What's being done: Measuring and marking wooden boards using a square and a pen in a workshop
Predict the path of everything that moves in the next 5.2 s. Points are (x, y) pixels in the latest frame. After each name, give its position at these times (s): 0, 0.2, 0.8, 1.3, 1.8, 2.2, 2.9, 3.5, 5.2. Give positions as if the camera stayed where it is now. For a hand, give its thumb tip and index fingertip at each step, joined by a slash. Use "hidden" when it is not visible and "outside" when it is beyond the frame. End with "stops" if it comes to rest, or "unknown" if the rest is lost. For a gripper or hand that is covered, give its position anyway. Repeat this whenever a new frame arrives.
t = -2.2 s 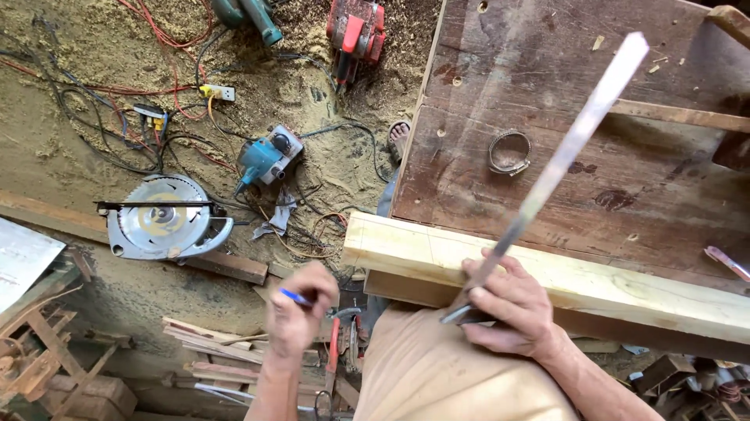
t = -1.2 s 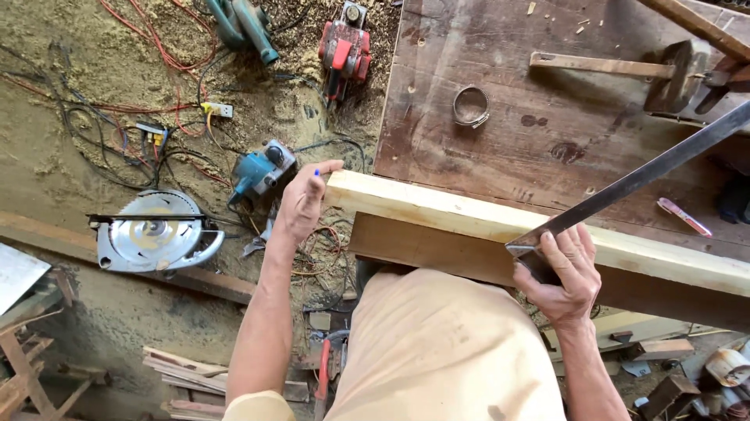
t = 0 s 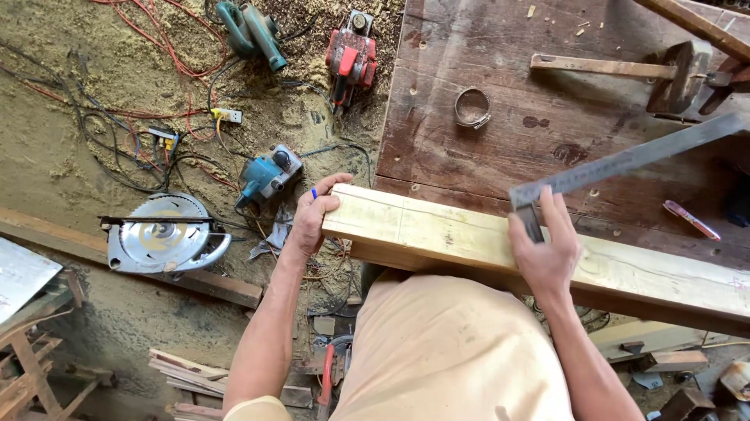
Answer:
metal try square: (604, 171) (591, 161) (578, 155) stops
blue ballpoint pen: (314, 193) (315, 193) (322, 197) (321, 230) (324, 237) (320, 220) (373, 245) (423, 268) hidden
long pale wooden board: (545, 254) (545, 251) (542, 258) (542, 275) (554, 286) (591, 287) (638, 286) (647, 311) (747, 304)
left hand: (337, 202)/(350, 178) (338, 201)/(350, 176) (340, 198)/(349, 179) (333, 227)/(336, 195) (337, 233)/(334, 198) (338, 216)/(328, 192) (287, 188)/(289, 196) (435, 294)/(441, 238) unknown
right hand: (510, 218)/(542, 191) (510, 197)/(542, 172) (560, 233)/(563, 237) (573, 245)/(586, 258) (565, 260)/(582, 266) (579, 315)/(599, 253) (590, 297)/(601, 267) (588, 300)/(613, 258) (618, 279)/(663, 266)

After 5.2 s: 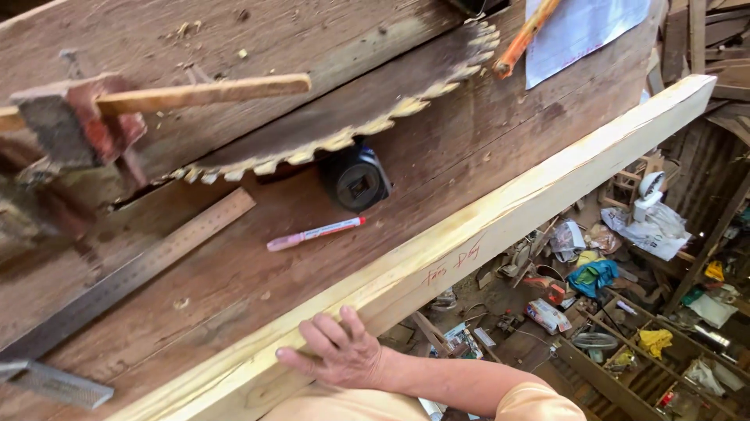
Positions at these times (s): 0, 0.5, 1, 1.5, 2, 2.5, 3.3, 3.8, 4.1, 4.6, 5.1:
long pale wooden board: (410, 281) (409, 295) (338, 269) (313, 256) (352, 311) (307, 351) (324, 331) (340, 310) (327, 309) outside outside
right hand: (286, 355)/(282, 350) (315, 356)/(300, 372) (325, 373)/(309, 400) (264, 330)/(259, 330) (306, 381)/(297, 379) (295, 395)/(284, 392) (367, 329)/(333, 311) (388, 305)/(355, 279) (386, 301)/(357, 273) outside outside

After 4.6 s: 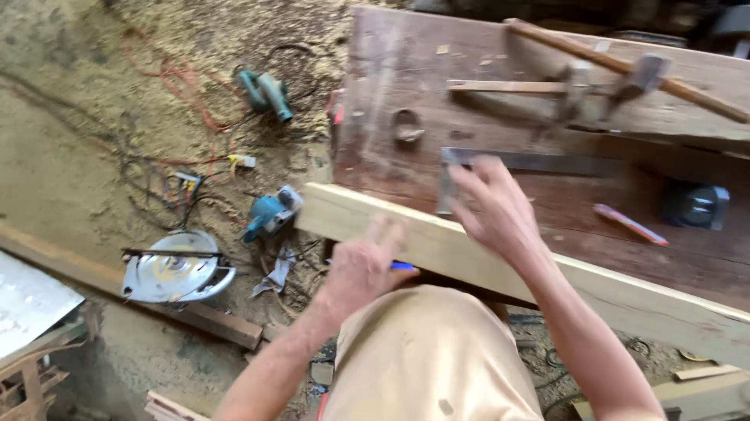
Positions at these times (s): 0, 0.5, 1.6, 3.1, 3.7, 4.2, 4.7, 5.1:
blue ballpoint pen: (398, 265) (247, 253) (277, 269) (256, 230) (255, 221) (277, 215) (256, 243) (257, 252)
long pale wooden board: (527, 275) (493, 269) stops
metal hose clamp ring: (407, 126) (366, 199) (317, 222) (320, 222) (309, 222) (313, 219) stops
left hand: (414, 275)/(406, 223) (267, 243)/(261, 230) (290, 262)/(306, 263) (254, 239)/(256, 226) (259, 234)/(263, 226) (289, 220)/(286, 216) (258, 233)/(262, 228) (257, 240)/(262, 234)
right hand: (452, 207)/(451, 172) (355, 201)/(350, 180) (313, 237)/(312, 231) (309, 237)/(314, 230) (299, 244)/(304, 219) (311, 231)/(308, 223) (307, 234)/(311, 228) (304, 233)/(310, 229)

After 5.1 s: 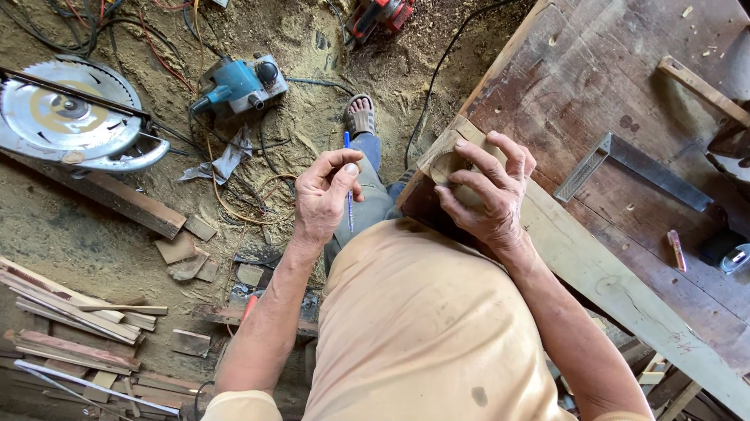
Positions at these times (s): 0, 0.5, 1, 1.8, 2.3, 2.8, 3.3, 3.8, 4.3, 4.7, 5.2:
blue ballpoint pen: (348, 181) (352, 190) (381, 189) (411, 178) (370, 154) (400, 183) (415, 196) (422, 216) (418, 207) (410, 201) (421, 219)
left hand: (355, 165)/(360, 158) (345, 179)/(359, 164) (380, 184)/(388, 169) (431, 172)/(440, 159) (377, 177)/(385, 142) (416, 185)/(422, 167) (425, 194)/(434, 180) (428, 220)/(436, 202) (426, 210)/(437, 191) (421, 205)/(429, 188) (428, 224)/(438, 205)

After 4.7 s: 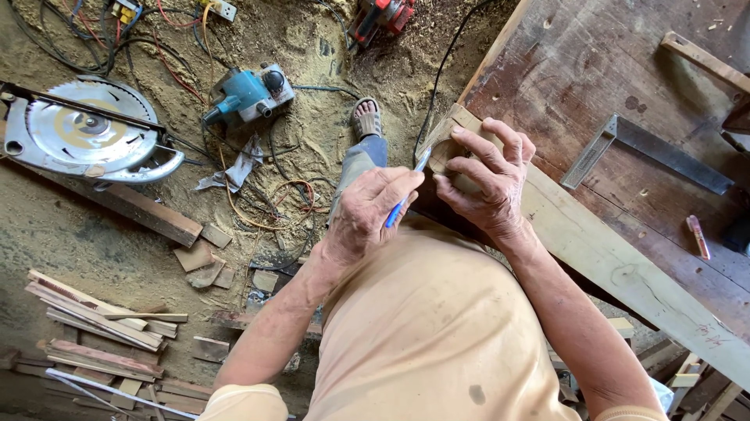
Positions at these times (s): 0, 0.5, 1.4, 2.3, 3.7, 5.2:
blue ballpoint pen: (405, 191) (417, 208) (424, 213) (419, 163) (409, 169) (295, 263)
metal hose clamp ring: (446, 158) (445, 158) (446, 157) (447, 156) (447, 157) (489, 277)
left hand: (417, 194)/(423, 177) (424, 212)/(433, 193) (431, 217)/(442, 199) (431, 161)/(437, 152) (424, 171)/(430, 158) (302, 263)/(299, 262)
right hand: (438, 171)/(450, 169) (438, 171)/(450, 169) (437, 171)/(450, 169) (439, 171)/(450, 169) (439, 170)/(450, 168) (476, 287)/(476, 269)

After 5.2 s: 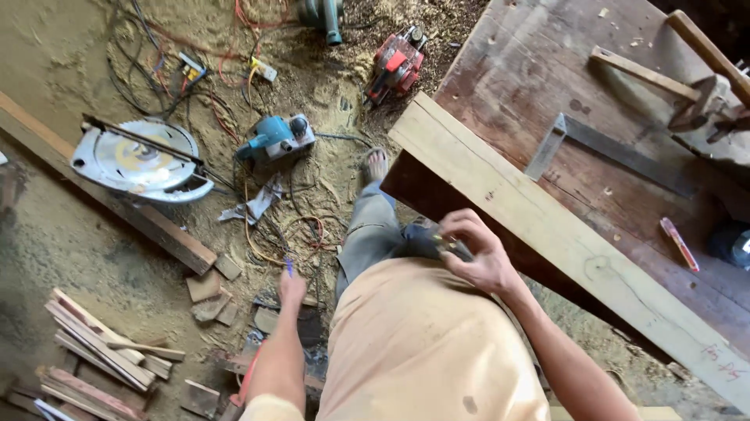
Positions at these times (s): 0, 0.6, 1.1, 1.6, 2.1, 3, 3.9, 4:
blue ballpoint pen: (289, 268) (375, 113) (386, 140) (399, 172) (389, 171) (388, 193) (394, 197) (394, 197)
metal hose clamp ring: (450, 243) (457, 285) (450, 317) (434, 324) (430, 325) hidden hidden hidden
left hand: (296, 267)/(295, 269) (387, 113)/(389, 87) (420, 169)/(388, 106) (432, 196)/(400, 158) (412, 190)/(390, 150) (399, 202)/(407, 170) (402, 209)/(416, 173) (402, 209)/(415, 174)
right hand: (439, 254)/(437, 234) (456, 291)/(460, 268) (455, 308)/(462, 300) (441, 311)/(446, 309) (440, 314)/(444, 311) (417, 303)/(419, 295) stops

